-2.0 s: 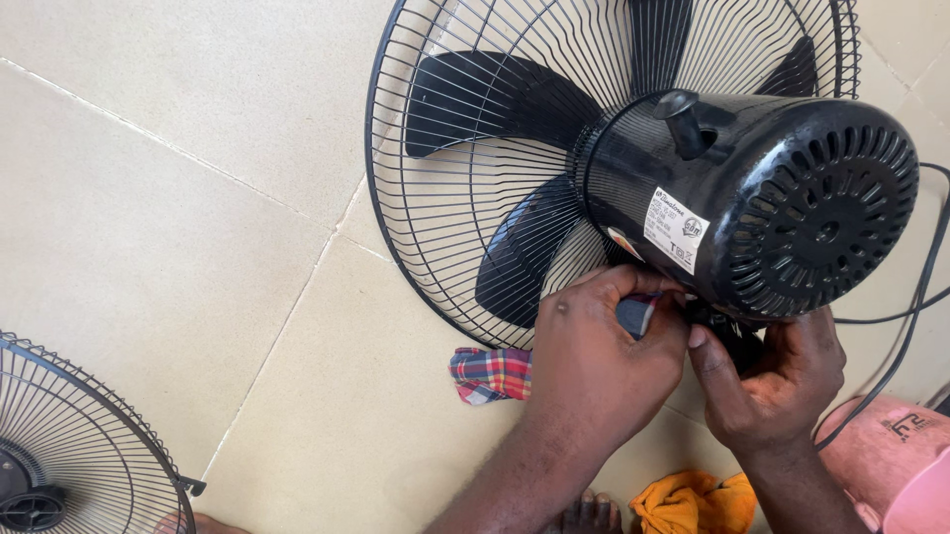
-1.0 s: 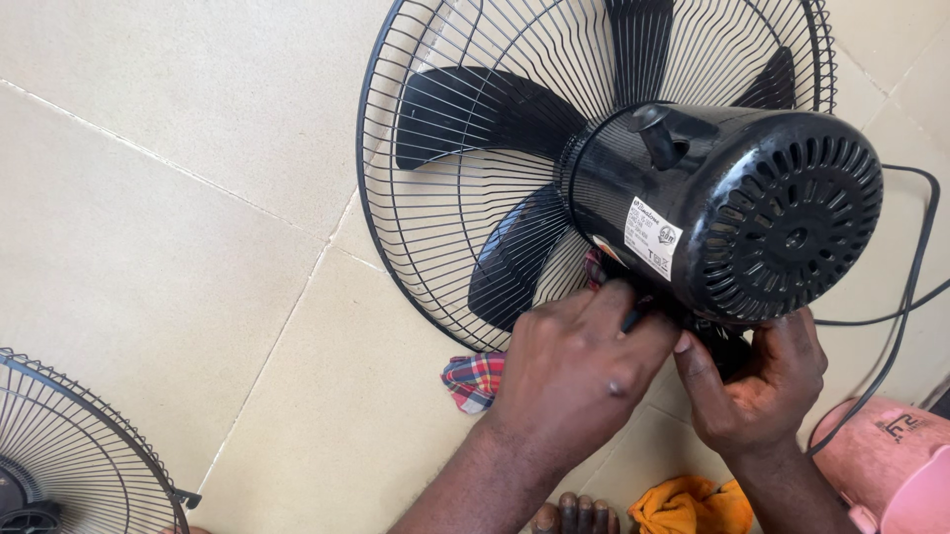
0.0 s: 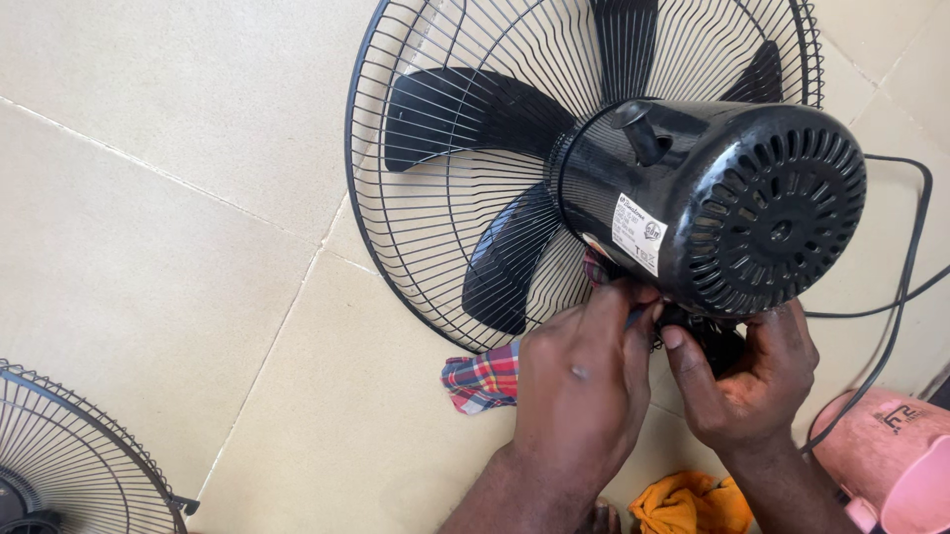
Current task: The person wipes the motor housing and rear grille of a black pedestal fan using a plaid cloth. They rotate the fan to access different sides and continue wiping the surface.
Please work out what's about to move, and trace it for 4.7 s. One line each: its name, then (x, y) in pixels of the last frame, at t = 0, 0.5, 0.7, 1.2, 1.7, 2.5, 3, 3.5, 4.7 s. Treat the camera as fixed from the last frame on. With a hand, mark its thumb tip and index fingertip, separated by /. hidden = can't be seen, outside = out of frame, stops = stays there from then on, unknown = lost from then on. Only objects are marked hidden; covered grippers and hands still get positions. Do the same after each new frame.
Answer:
red and blue plaid cloth: (491, 375) (494, 381) (498, 375) (494, 380) (505, 375) (555, 350) (542, 357) (584, 401) (596, 396)
left hand: (645, 315)/(645, 300) (641, 319)/(652, 300) (649, 323)/(661, 300) (650, 344)/(655, 302) (681, 374)/(683, 340) (564, 339)/(564, 317) (567, 361)/(573, 324) (606, 423)/(612, 381) (642, 430)/(629, 388)
right hand: (674, 327)/(711, 282) (673, 328)/(705, 283) (676, 325)/(705, 283) (669, 330)/(701, 284) (681, 326)/(702, 274) (682, 335)/(697, 283) (686, 331)/(740, 294) (649, 436)/(670, 359) (677, 402)/(692, 387)

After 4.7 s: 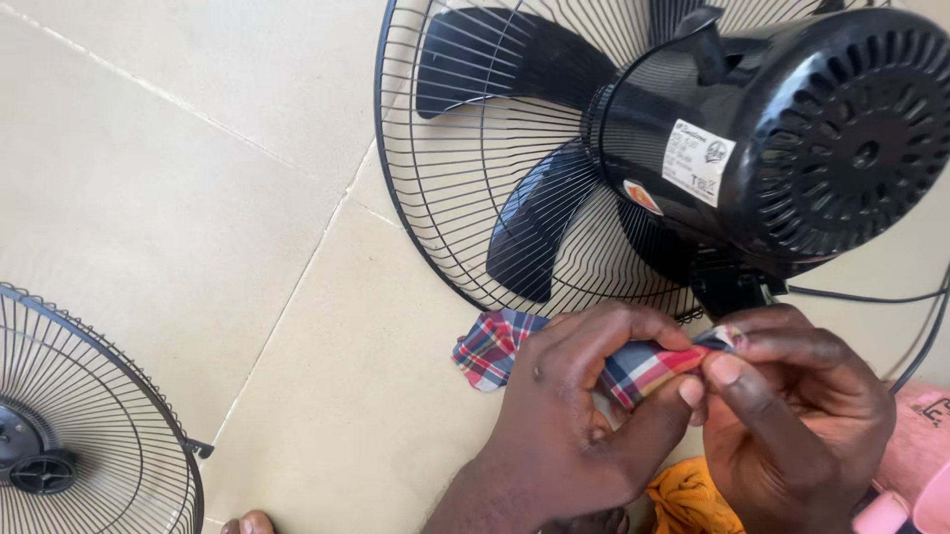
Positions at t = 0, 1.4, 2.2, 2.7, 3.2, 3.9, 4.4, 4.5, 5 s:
red and blue plaid cloth: (631, 366) (494, 359) (629, 276) (632, 293) (640, 287) (633, 280) (636, 276) (644, 282) (679, 320)
left hand: (688, 398)/(673, 353) (664, 266)/(667, 262) (684, 255)/(676, 250) (698, 268)/(694, 259) (678, 274)/(685, 248) (685, 271)/(683, 266) (685, 271)/(688, 261) (695, 278)/(703, 264) (727, 310)/(718, 273)
right hand: (720, 376)/(739, 360) (769, 322)/(814, 299) (696, 303)/(759, 246) (694, 295)/(754, 235) (691, 295)/(751, 240) (691, 296)/(759, 244) (694, 296)/(758, 246) (695, 295)/(760, 244) (705, 295)/(772, 236)

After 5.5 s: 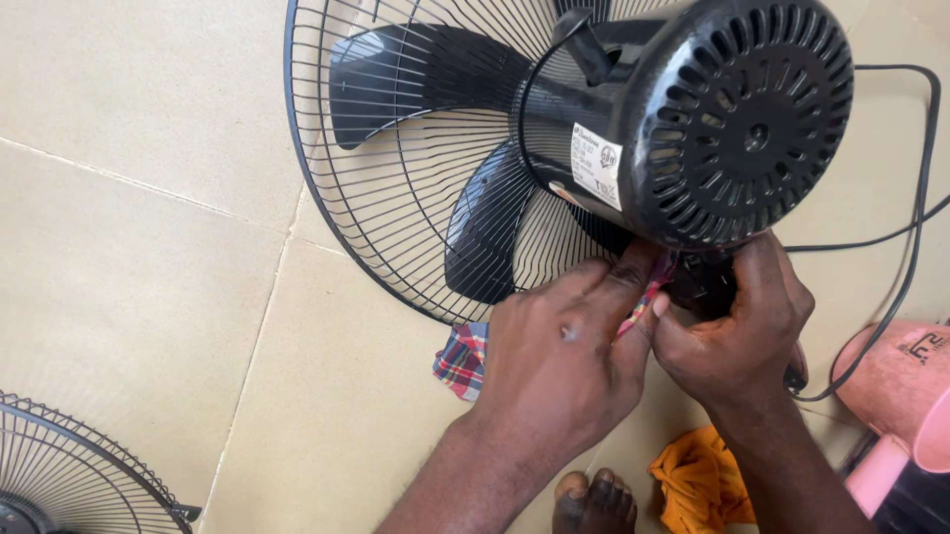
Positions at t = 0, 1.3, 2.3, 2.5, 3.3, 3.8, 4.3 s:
red and blue plaid cloth: (468, 357) (588, 304) (593, 340) (643, 363) (595, 394) (576, 375) (583, 386)
left hand: (651, 312)/(647, 263) (578, 325)/(584, 270) (640, 333)/(648, 348) (645, 330)/(648, 371) (683, 432)/(662, 419) (654, 377)/(648, 381) (666, 411)/(649, 395)
right hand: (653, 279)/(700, 217) (636, 278)/(692, 233) (649, 365)/(676, 336) (672, 365)/(702, 349) (676, 384)/(670, 333) (694, 405)/(696, 359) (670, 396)/(690, 397)

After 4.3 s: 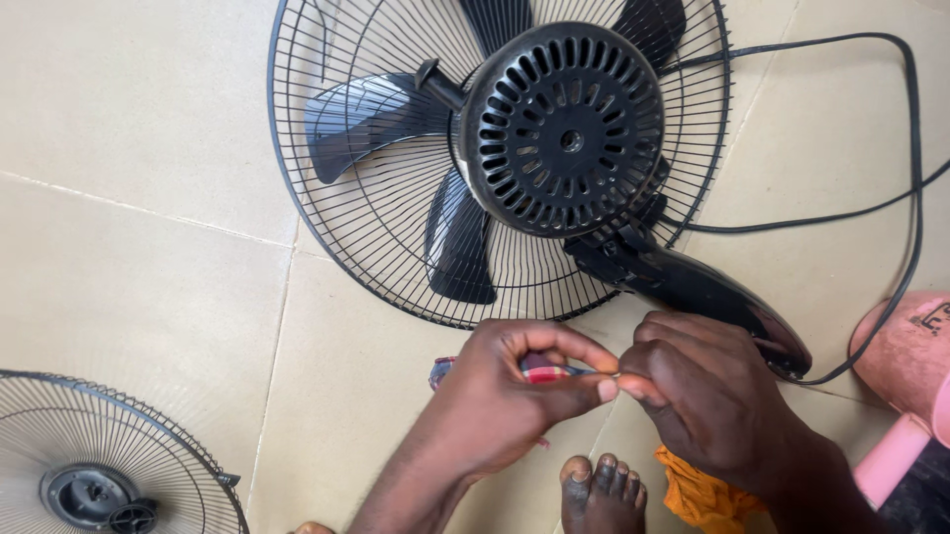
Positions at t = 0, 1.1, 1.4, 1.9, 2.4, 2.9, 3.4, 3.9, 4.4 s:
red and blue plaid cloth: (542, 371) (555, 377) (447, 350) (544, 318) (567, 310) (603, 227) stops
left hand: (617, 391)/(609, 379) (623, 380)/(616, 363) (613, 375)/(609, 353) (590, 283)/(575, 272) (598, 256)/(585, 247) (604, 241)/(598, 231) (602, 247)/(596, 235) stops
right hand: (623, 377)/(646, 379) (634, 349)/(641, 367) (638, 320)/(637, 363) (705, 279)/(687, 291) (659, 281)/(662, 275) (650, 280)/(654, 275) (645, 285)/(647, 276) (636, 268)/(626, 220) (619, 243)/(625, 222)

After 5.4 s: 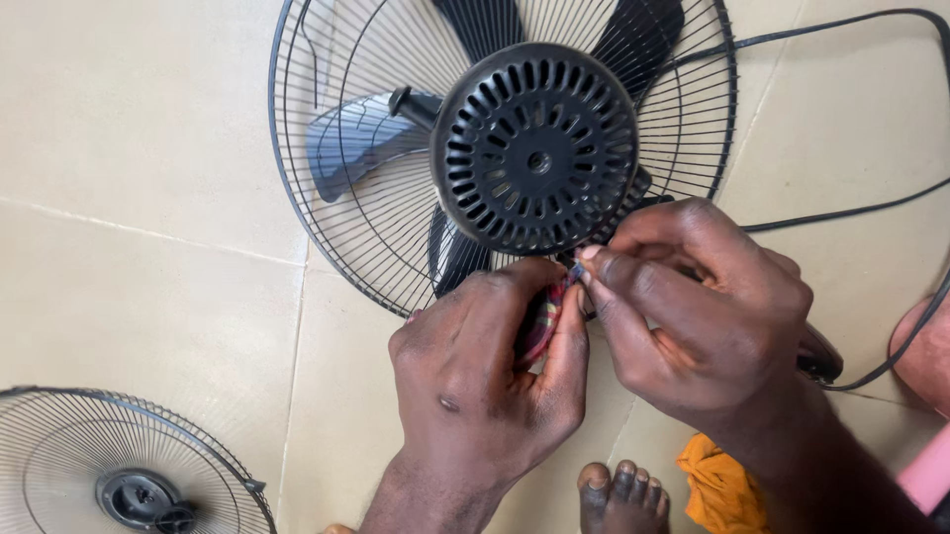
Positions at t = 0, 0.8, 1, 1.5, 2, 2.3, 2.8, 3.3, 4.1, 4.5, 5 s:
red and blue plaid cloth: (543, 319) (520, 331) (520, 330) (526, 336) (529, 332) (531, 329) (541, 341) (563, 339) (585, 382) (555, 359) (597, 386)
left hand: (574, 300)/(558, 284) (550, 306)/(536, 283) (550, 308)/(543, 282) (547, 317)/(545, 287) (552, 313)/(548, 286) (554, 316)/(545, 285) (580, 332)/(552, 289) (585, 334)/(585, 292) (558, 324)/(575, 288) (552, 332)/(522, 273) (573, 336)/(534, 300)
right hand: (594, 268)/(595, 256) (581, 261)/(593, 240) (575, 265)/(590, 244) (586, 268)/(593, 259) (592, 274)/(587, 261) (590, 264)/(610, 238) (582, 251)/(604, 248) (604, 263)/(617, 243) (598, 272)/(599, 251) (591, 262)/(604, 253) (594, 277)/(606, 251)

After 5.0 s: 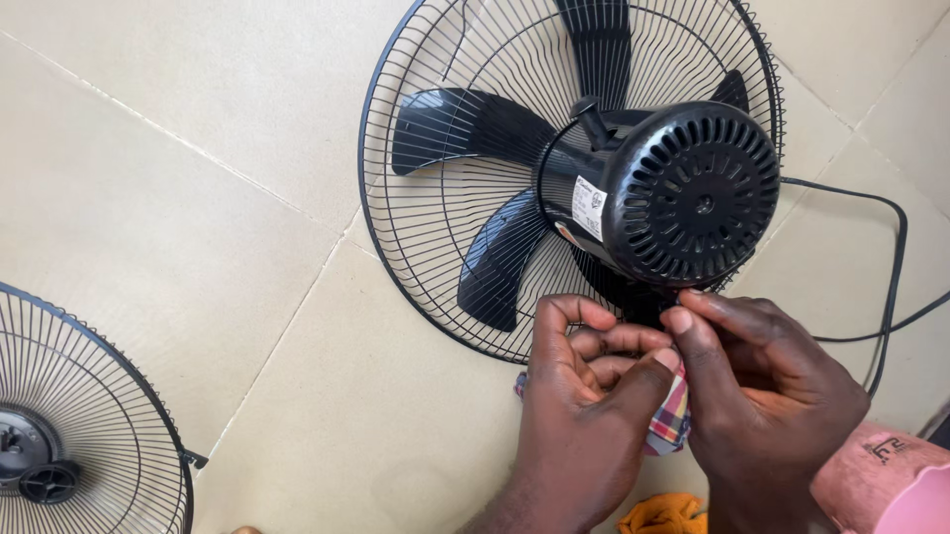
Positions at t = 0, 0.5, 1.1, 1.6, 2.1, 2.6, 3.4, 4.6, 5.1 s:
black fan with rear grille: (631, 188) (631, 188) (640, 187) (671, 192) stops
red and blue plaid cloth: (668, 408) (658, 359) (609, 391) (658, 360) (661, 365) (676, 369) stops
left hand: (658, 359)/(610, 321) (673, 334)/(667, 255) (665, 282)/(726, 205) (691, 285)/(746, 219) (705, 284)/(745, 224) (708, 286)/(744, 223) (698, 286)/(738, 226) (707, 281)/(743, 219) (702, 276)/(741, 210)
right hand: (683, 312)/(700, 292) (689, 306)/(728, 295) (690, 299)/(704, 291) (705, 311)/(715, 294) (694, 304)/(717, 303) (716, 303)/(729, 292) (761, 390)/(775, 377) (716, 304)/(728, 288) (728, 314)/(739, 301)

